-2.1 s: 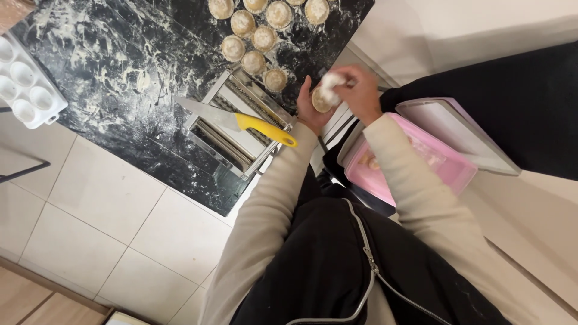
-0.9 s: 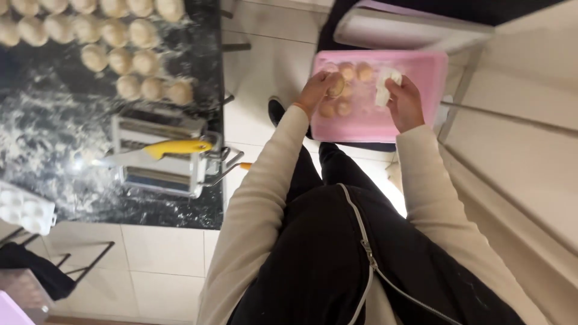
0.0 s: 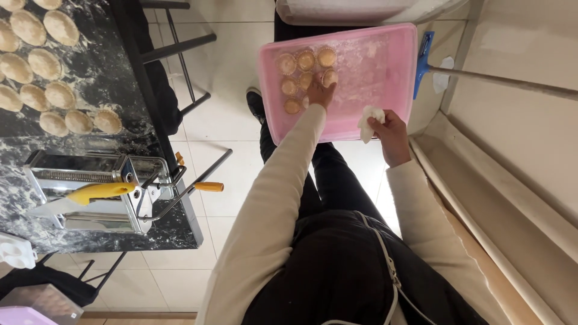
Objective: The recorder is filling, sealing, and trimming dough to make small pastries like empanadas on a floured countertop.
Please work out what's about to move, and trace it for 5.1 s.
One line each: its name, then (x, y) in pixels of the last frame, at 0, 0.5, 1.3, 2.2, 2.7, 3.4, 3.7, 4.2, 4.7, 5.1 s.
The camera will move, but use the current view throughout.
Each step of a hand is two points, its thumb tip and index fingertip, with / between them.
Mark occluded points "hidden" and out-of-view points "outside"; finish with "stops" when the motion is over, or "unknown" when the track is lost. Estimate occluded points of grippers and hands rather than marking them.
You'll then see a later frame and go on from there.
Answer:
yellow-handled knife: (78, 198) (78, 198) (110, 205) (178, 140) (187, 143) (185, 141) (181, 117) (119, 229) (112, 224) (112, 224)
crumpled white paper towel: (369, 121) (330, 103) (113, 206) (190, 140) (198, 140) (198, 141) (200, 123) (133, 229) (137, 142) (125, 133)
small round dough pastry: (330, 79) (326, 90) stops
small round dough pastry: (107, 121) (107, 121) (107, 121) (107, 121) (151, 129) (175, 103) (179, 97) (179, 117) stops
left hand: (337, 81)/(322, 69) (283, 96)/(279, 89) (171, 147)/(150, 148) (154, 146)/(132, 150) (154, 141)/(142, 135) (162, 119)/(159, 111) (168, 109)/(169, 101) (172, 125)/(171, 121) (175, 125)/(167, 118) (177, 125)/(170, 118)
right hand: (370, 118)/(371, 114) (330, 111)/(327, 97) (119, 205)/(106, 201) (187, 148)/(169, 133) (194, 151)/(178, 136) (196, 148)/(174, 135) (198, 126)/(174, 112) (137, 232)/(108, 231) (141, 136)/(126, 135) (126, 131)/(123, 124)

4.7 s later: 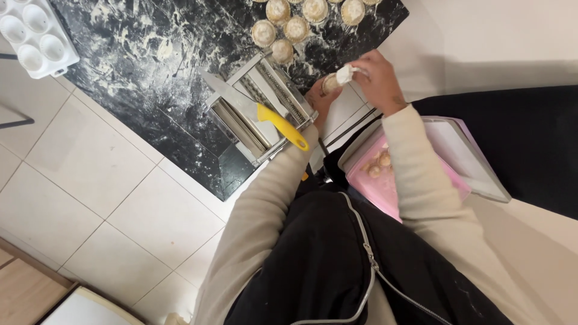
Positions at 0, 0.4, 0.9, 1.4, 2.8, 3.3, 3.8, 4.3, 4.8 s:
crumpled white paper towel: (345, 74) (340, 60) (350, 64) (362, 70) (361, 70) (358, 73) (364, 86) (452, 147) (449, 204)
small round dough pastry: (331, 84) (332, 86) (330, 83) (331, 82) (337, 91) (333, 86) (333, 87) (404, 126) (399, 170)
left hand: (340, 87)/(334, 76) (339, 88)/(333, 79) (318, 80)/(325, 75) (318, 79)/(325, 75) (327, 69)/(344, 74) (323, 65)/(349, 57) (319, 68)/(347, 62) (402, 121)/(402, 122) (396, 178)/(398, 166)
right hand: (352, 75)/(349, 63) (343, 60)/(348, 55) (350, 69)/(356, 64) (361, 74)/(364, 69) (360, 78)/(365, 72) (354, 84)/(358, 77) (362, 91)/(366, 84) (450, 150)/(455, 150) (448, 208)/(452, 209)

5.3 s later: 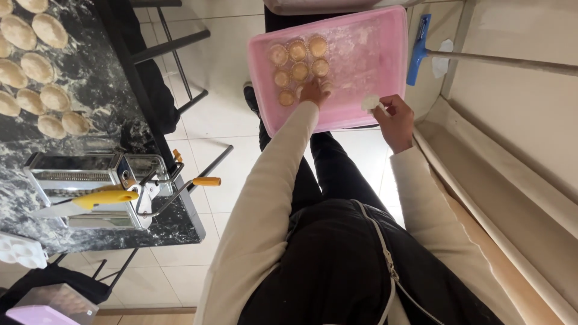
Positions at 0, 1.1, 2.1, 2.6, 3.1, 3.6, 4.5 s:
yellow-handled knife: (81, 202) (131, 229) (175, 152) (169, 154) (194, 139) (174, 122) (119, 173)
crumpled white paper towel: (371, 104) hidden (198, 144) (193, 142) (229, 129) (198, 122) (135, 106)
small round dough pastry: (76, 124) (76, 124) (76, 124) (129, 147) (177, 109) (186, 99) (178, 97)
left hand: (330, 90)/(319, 76) (182, 162)/(171, 156) (136, 166)/(115, 180) (131, 170)/(115, 174) (156, 126)/(160, 114) (166, 118)/(167, 107) (179, 108)/(149, 101)
right hand: (375, 107)/(379, 103) (157, 245)/(142, 228) (191, 154)/(178, 140) (188, 154)/(173, 141) (219, 136)/(204, 121) (209, 133)/(205, 119) (140, 112)/(131, 107)

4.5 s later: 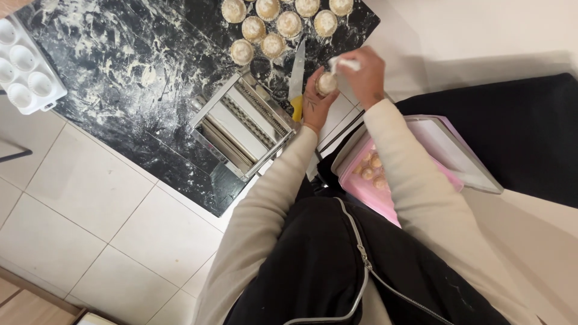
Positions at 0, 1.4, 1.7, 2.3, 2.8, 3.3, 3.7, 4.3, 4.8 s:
crumpled white paper towel: (341, 64) (353, 55) (339, 79) (316, 70) (344, 59) (351, 56) (425, 122) (447, 247) (449, 236)
small round dough pastry: (327, 83) (314, 70) (319, 83) (315, 82) (321, 65) (327, 61) (384, 112) (437, 204) (431, 177)
left hand: (338, 91)/(323, 67) (300, 68)/(310, 57) (302, 63)/(326, 50) (298, 59)/(324, 47) (305, 43)/(334, 29) (314, 39)/(337, 28) (390, 97)/(388, 104) (435, 212)/(430, 206) (435, 179)/(431, 170)
right hand: (337, 69)/(339, 62) (346, 60)/(350, 53) (341, 78)/(344, 70) (321, 62)/(323, 53) (336, 61)/(342, 52) (347, 60)/(351, 51) (427, 127)/(426, 120) (451, 247)/(452, 243) (453, 237)/(456, 234)

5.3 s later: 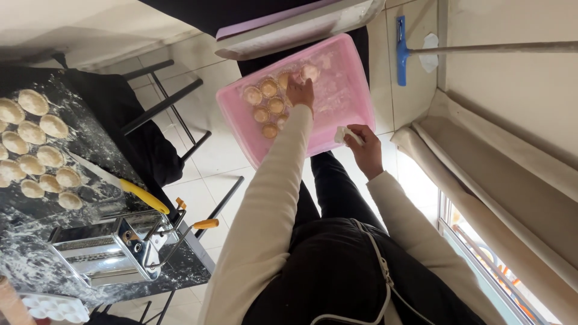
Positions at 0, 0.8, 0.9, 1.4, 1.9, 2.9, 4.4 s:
yellow-handled knife: (121, 184) (121, 184) (121, 184) (169, 204) (164, 219) (181, 193) (153, 214)
crumpled white paper towel: (345, 135) hidden hidden hidden hidden hidden (100, 228)
small round dough pastry: (310, 73) (299, 123) (299, 123) (299, 123) hidden hidden hidden
small round dough pastry: (69, 177) (69, 177) (69, 177) (69, 177) (69, 177) (153, 190) (155, 165)
left hand: (310, 77)/(295, 71) (167, 214)/(148, 213) (171, 216)/(159, 215) (137, 237)/(126, 237) (122, 241)/(106, 255) (133, 216)/(135, 208) (134, 200)/(132, 189)
right hand: (347, 136)/(349, 127) (163, 206)/(171, 194) (152, 220)/(156, 205) (174, 221)/(170, 208) (165, 231)/(160, 217) (193, 199)/(182, 186) (106, 223)/(92, 232)

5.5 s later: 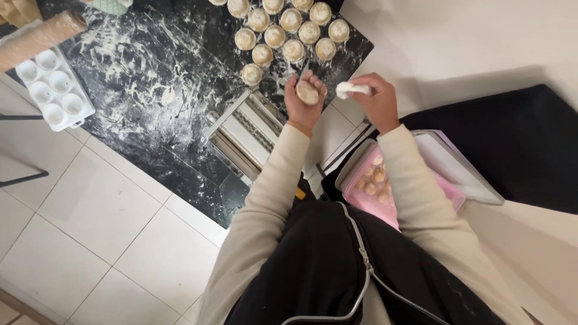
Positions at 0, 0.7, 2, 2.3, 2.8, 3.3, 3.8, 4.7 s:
crumpled white paper towel: (350, 89) (323, 77) (304, 93) (309, 85) (337, 72) (408, 152) (452, 238) (452, 232)
small round dough pastry: (307, 92) (311, 94) (302, 81) (302, 88) (306, 89) (391, 147) (406, 196) (406, 184)
left hand: (293, 73)/(310, 66) (297, 69)/(323, 55) (292, 70)/(312, 54) (293, 69)/(311, 54) (298, 71)/(316, 62) (396, 147)/(397, 136) (412, 201)/(407, 191) (409, 193)/(404, 176)
right hand: (351, 92)/(352, 82) (327, 79)/(325, 70) (314, 100)/(309, 89) (318, 83)/(317, 73) (337, 77)/(337, 68) (414, 157)/(408, 145) (458, 239)/(450, 234) (456, 233)/(449, 231)

